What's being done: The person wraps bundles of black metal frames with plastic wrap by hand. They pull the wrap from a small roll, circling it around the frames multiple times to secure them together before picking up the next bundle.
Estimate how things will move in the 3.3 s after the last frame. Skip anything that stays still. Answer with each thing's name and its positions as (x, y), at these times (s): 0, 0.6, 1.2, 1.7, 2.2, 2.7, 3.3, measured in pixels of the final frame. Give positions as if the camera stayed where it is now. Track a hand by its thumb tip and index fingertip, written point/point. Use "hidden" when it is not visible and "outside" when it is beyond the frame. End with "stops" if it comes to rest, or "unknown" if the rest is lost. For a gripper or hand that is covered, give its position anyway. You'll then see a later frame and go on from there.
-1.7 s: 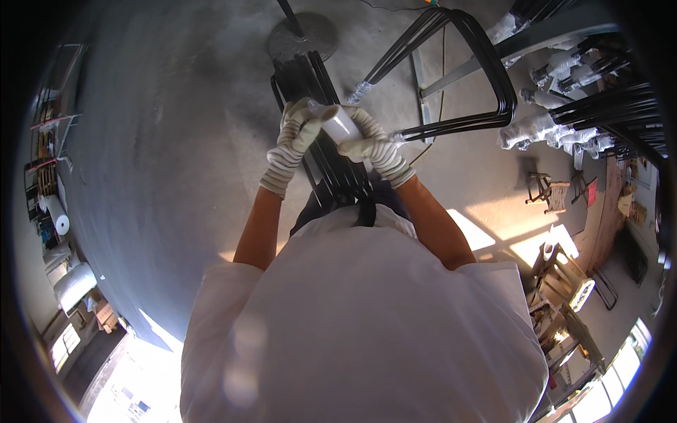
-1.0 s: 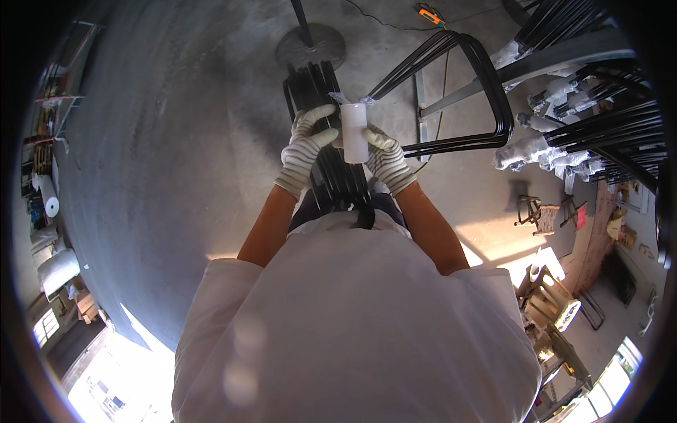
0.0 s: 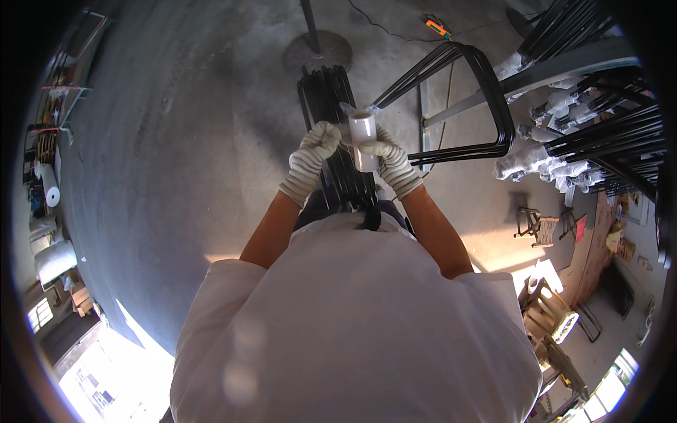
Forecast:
small roll of plastic wrap: (364, 142) (368, 171) (386, 206) (388, 187) hidden hidden hidden
left hand: (331, 131)/(332, 128) (346, 165)/(343, 163) (326, 200)/(323, 195) (311, 193)/(309, 190) (325, 191)/(318, 179) (345, 190)/(332, 170) (339, 160)/(348, 160)
right hand: (363, 143)/(355, 121) (371, 166)/(358, 142) (387, 212)/(372, 189) (391, 188)/(379, 170) (336, 167)/(328, 159) (356, 176)/(349, 171) (363, 198)/(337, 206)

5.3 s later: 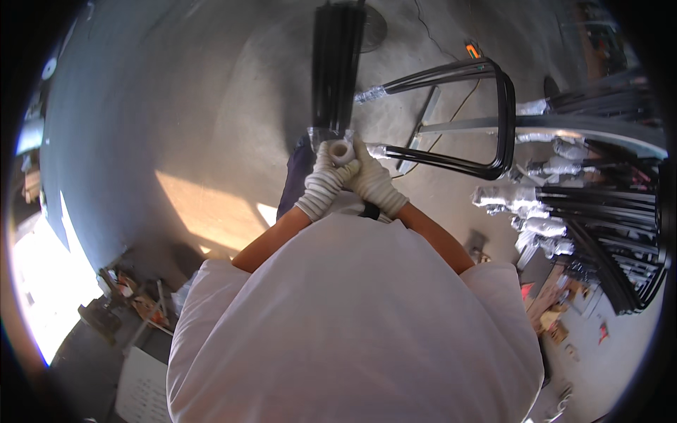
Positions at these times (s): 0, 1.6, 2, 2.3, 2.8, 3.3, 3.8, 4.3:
small roll of plastic wrap: (341, 152) (294, 113) (298, 134) (337, 127) (380, 115) (356, 112) (333, 110) (311, 110)
bundle of black metal frames: (335, 72) (347, 79) (362, 85) (358, 78) (358, 78) (338, 73) (338, 73) (346, 75)
left hand: (354, 162)/(341, 142) (308, 119)/(300, 105) (307, 118)/(301, 112) (342, 122)/(330, 106) (351, 104)/(370, 107) (339, 72)/(335, 54) (318, 106)/(319, 113) (331, 108)/(316, 99)
right hand: (339, 183)/(351, 134) (368, 94)/(344, 94) (356, 99)/(356, 93) (345, 134)/(351, 122) (367, 132)/(369, 117) (336, 113)/(339, 108) (339, 103)/(336, 108) (344, 61)/(381, 34)

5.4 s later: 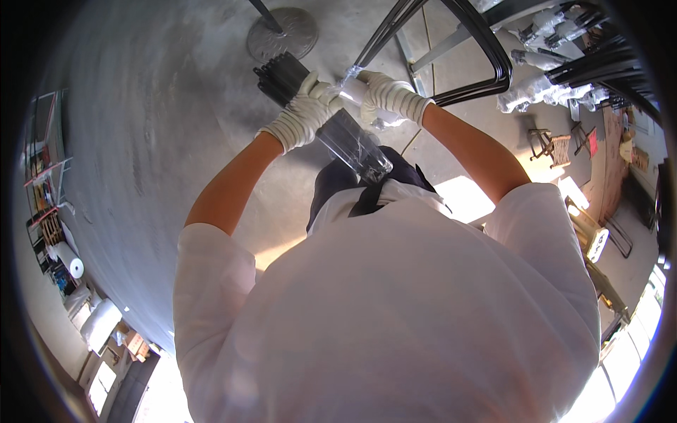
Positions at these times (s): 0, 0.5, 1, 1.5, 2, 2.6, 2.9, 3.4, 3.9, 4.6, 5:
small roll of plastic wrap: (358, 91) (340, 103) (322, 116) (304, 131) (342, 98) (316, 112) (305, 118) (290, 127) (278, 102) (287, 48) (278, 77)
bundle of black metal frames: (328, 122) (326, 113) (337, 115) (345, 122) (335, 120) (322, 120) (334, 124) (316, 126) (310, 123) (329, 120) (333, 126)
left hand: (317, 120)/(340, 98) (301, 102)/(276, 99) (342, 131)/(333, 122) (286, 128)/(302, 121) (278, 95)/(296, 63) (285, 95)/(297, 66) (303, 117)/(306, 112) (287, 117)/(293, 122) (252, 109)/(260, 102) (265, 100)/(287, 74) (265, 104)/(265, 96)
right hand: (363, 109)/(356, 91) (333, 123)/(331, 119) (285, 95)/(300, 57) (277, 94)/(282, 56) (318, 114)/(339, 87) (328, 114)/(321, 111) (317, 120)/(316, 119) (256, 97)/(255, 80) (260, 113)/(270, 84) (287, 71)/(288, 40) (312, 98)/(309, 82)

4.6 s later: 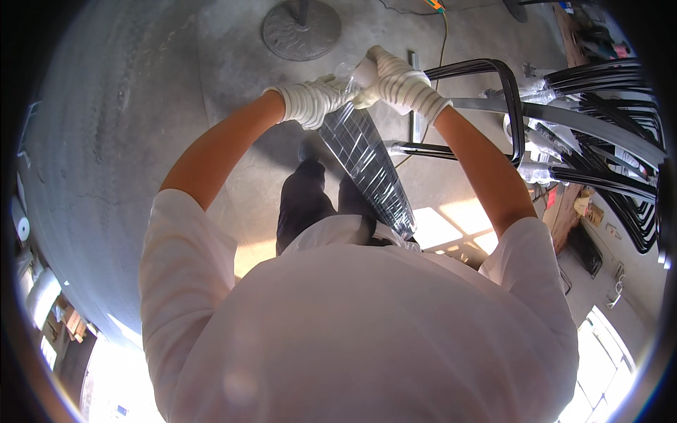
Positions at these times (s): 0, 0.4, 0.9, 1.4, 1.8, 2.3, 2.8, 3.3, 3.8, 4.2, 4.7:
small roll of plastic wrap: (366, 76) (343, 103) (317, 138) (293, 171) (291, 121) (297, 72) (291, 111) (287, 144) (285, 170) (283, 150) (268, 142)
bundle of black metal frames: (365, 159) (361, 162) (361, 162) (352, 182) (350, 178) (372, 159) (371, 165) stops
left hand: (314, 121)/(345, 99) (306, 121)/(304, 108) (337, 134)/(335, 115) (279, 169)/(309, 164) (270, 103)/(285, 123) (327, 86)/(333, 75) (311, 119)/(314, 114) (315, 147)/(318, 143) (272, 162)/(289, 160) (260, 143)/(279, 156) (314, 120)/(314, 118)
right hand: (360, 105)/(365, 64) (348, 125)/(347, 105) (361, 108)/(364, 110) (318, 126)/(329, 105) (292, 122)/(305, 112) (288, 88)/(286, 55) (354, 132)/(350, 111) (358, 132)/(355, 125) (324, 80)/(330, 75) (255, 144)/(279, 134) (243, 137)/(259, 139)

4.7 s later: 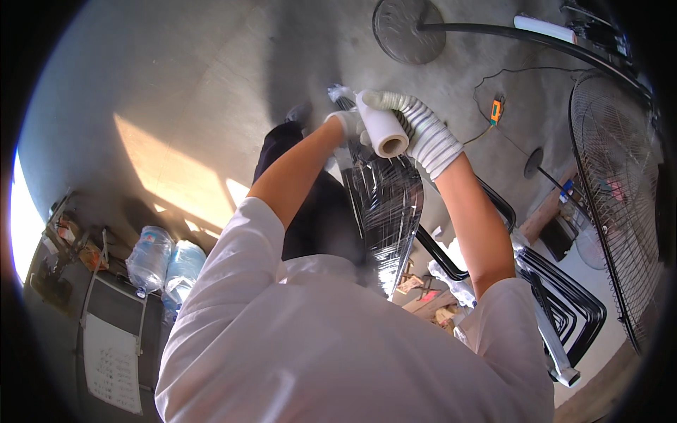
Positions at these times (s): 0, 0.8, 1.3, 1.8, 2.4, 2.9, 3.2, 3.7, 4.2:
small roll of plastic wrap: (382, 125) (340, 173) (323, 194) (295, 173) (367, 153) hidden hidden hidden (325, 211)
bundle of black metal frames: (385, 206) (368, 210) (368, 210) (368, 210) (357, 212) (358, 217) (354, 219) (354, 219) (368, 254)
left hand: (384, 123)/(381, 119) (328, 162)/(325, 162) (327, 183)/(331, 191) (298, 151)/(300, 170) (347, 146)/(347, 146) (363, 143)/(364, 151) (334, 200)/(345, 202) (336, 196)/(343, 196) (321, 200)/(326, 185)
right hand: (371, 91)/(367, 104) (384, 177)/(371, 165) (376, 151)/(365, 148) (334, 137)/(324, 127) (350, 128)/(348, 135) (375, 183)/(365, 185) (351, 190)/(337, 192) (341, 209)/(335, 191) (332, 241)/(316, 200)

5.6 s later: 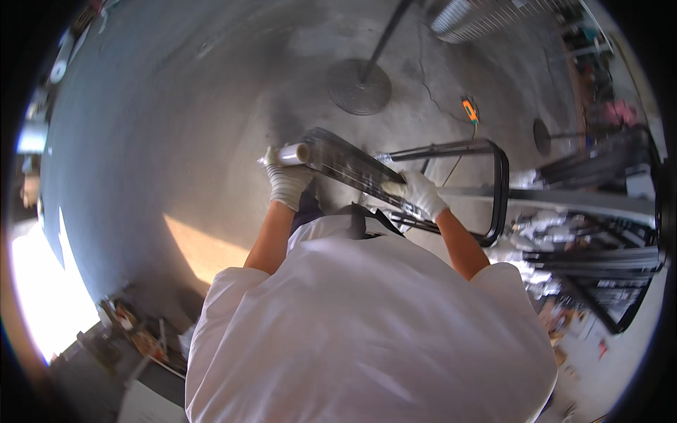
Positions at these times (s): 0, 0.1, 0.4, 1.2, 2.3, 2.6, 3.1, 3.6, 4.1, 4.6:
small roll of plastic wrap: (290, 155) (294, 163) (302, 178) (385, 314) outside outside outside outside outside outside
bundle of black metal frames: (355, 171) (366, 175) (384, 213) (357, 397) outside outside outside outside outside outside
left hand: (269, 146)/(289, 144) (274, 148)/(297, 145) (292, 157)/(308, 157) (413, 301)/(407, 324) outside outside outside outside outside outside
right hand: (385, 188)/(395, 184) (385, 184)/(395, 179) (400, 200)/(398, 205) (363, 400)/(346, 390) outside outside outside outside outside outside

